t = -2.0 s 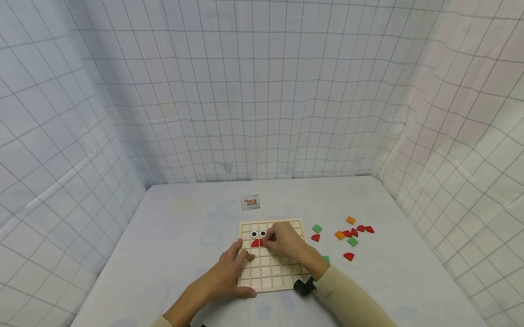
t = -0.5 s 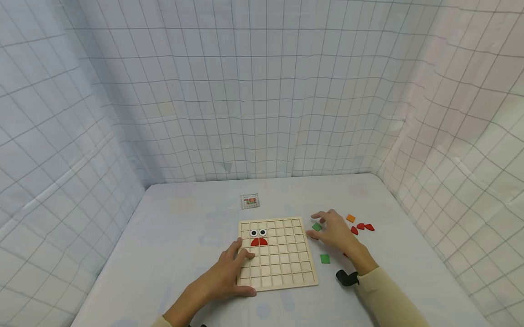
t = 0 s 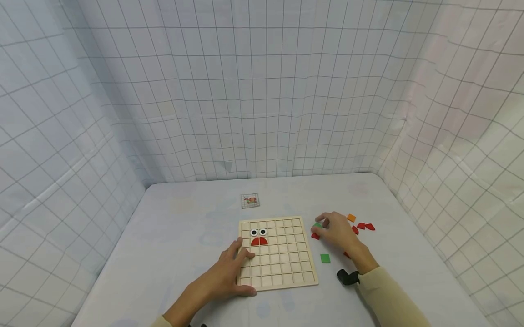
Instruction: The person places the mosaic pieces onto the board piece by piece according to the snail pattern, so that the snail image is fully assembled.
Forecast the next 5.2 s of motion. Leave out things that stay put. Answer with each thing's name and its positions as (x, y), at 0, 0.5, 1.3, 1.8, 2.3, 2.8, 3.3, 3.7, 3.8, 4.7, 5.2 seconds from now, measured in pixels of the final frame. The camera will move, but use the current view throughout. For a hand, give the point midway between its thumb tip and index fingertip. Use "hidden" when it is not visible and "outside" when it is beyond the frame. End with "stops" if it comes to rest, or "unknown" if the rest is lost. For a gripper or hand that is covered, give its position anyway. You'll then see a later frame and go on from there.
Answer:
green square tile: (318, 225) (317, 225) (316, 224) (309, 226) (297, 234) (286, 242) (272, 250) (267, 250) stops
right hand: (305, 226) (305, 226) (304, 225) (298, 227) (286, 234) (275, 244) (263, 252) (260, 252) stops

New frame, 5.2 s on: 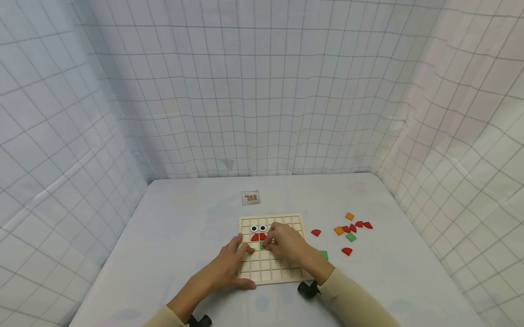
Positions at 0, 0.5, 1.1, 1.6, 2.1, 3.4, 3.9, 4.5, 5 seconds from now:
red quarter-circle tile: (316, 233) (316, 233) (316, 233) (316, 233) (316, 231) (303, 231) (291, 237) (274, 249) (268, 255)
right hand: (257, 247) (266, 245) (291, 233) (304, 232) (306, 233) (292, 234) (283, 239) (266, 253) (259, 259)

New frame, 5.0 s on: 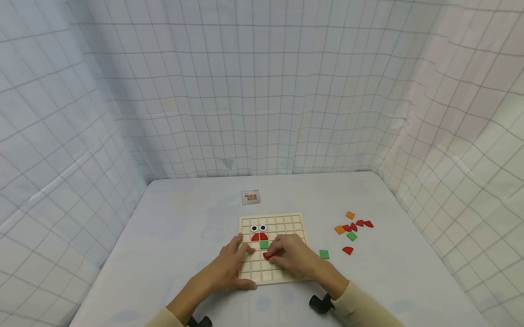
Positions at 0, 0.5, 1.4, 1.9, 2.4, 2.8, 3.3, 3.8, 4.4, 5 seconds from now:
green square tile: (324, 254) (324, 254) (324, 254) (324, 254) (324, 254) (324, 254) (324, 254) (324, 254) (324, 254) (313, 252)
left hand: (248, 269) (248, 269) (248, 269) (247, 268) (248, 269) (247, 269) (239, 266) (236, 266) stops
right hand: (259, 259) (256, 258) (258, 255) (259, 256) (270, 254) (289, 252) (309, 255) (315, 256) (315, 256) (305, 255)

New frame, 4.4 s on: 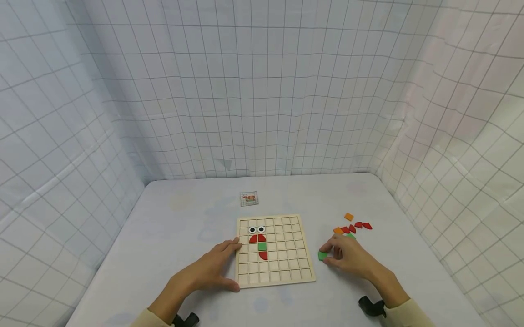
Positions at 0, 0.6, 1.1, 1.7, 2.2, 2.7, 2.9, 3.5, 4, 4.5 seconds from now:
green square tile: (323, 256) (312, 254) (296, 253) (279, 255) (275, 255) stops
right hand: (314, 258) (304, 257) (288, 255) (271, 256) (269, 257) (268, 257) (266, 257) (268, 257) (289, 250) (320, 241)

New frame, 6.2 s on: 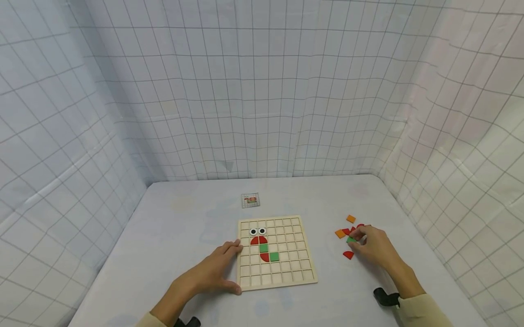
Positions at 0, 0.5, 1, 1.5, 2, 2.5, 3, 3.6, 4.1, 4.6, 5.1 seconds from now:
green square tile: (350, 241) (347, 240) (339, 240) (323, 244) (304, 253) (289, 258) (285, 256) stops
right hand: (341, 243) (337, 242) (329, 243) (313, 246) (294, 254) (279, 260) (276, 258) (275, 258) (274, 258) (285, 258) (317, 254)

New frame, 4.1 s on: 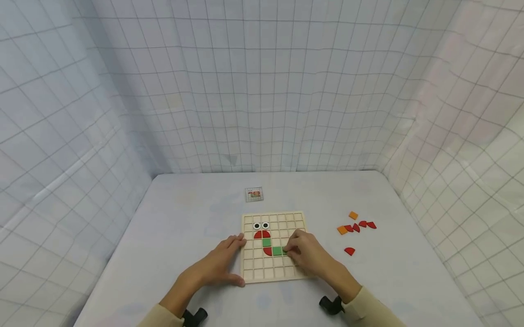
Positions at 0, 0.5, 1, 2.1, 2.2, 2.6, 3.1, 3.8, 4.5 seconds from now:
red quarter-circle tile: (350, 251) (350, 251) hidden (350, 252) (350, 252) (347, 250) (342, 248) (324, 241) (303, 247)
right hand: (277, 253) (288, 254) (319, 250) (339, 254) (339, 254) (337, 253) (331, 252) (314, 244) (293, 246)

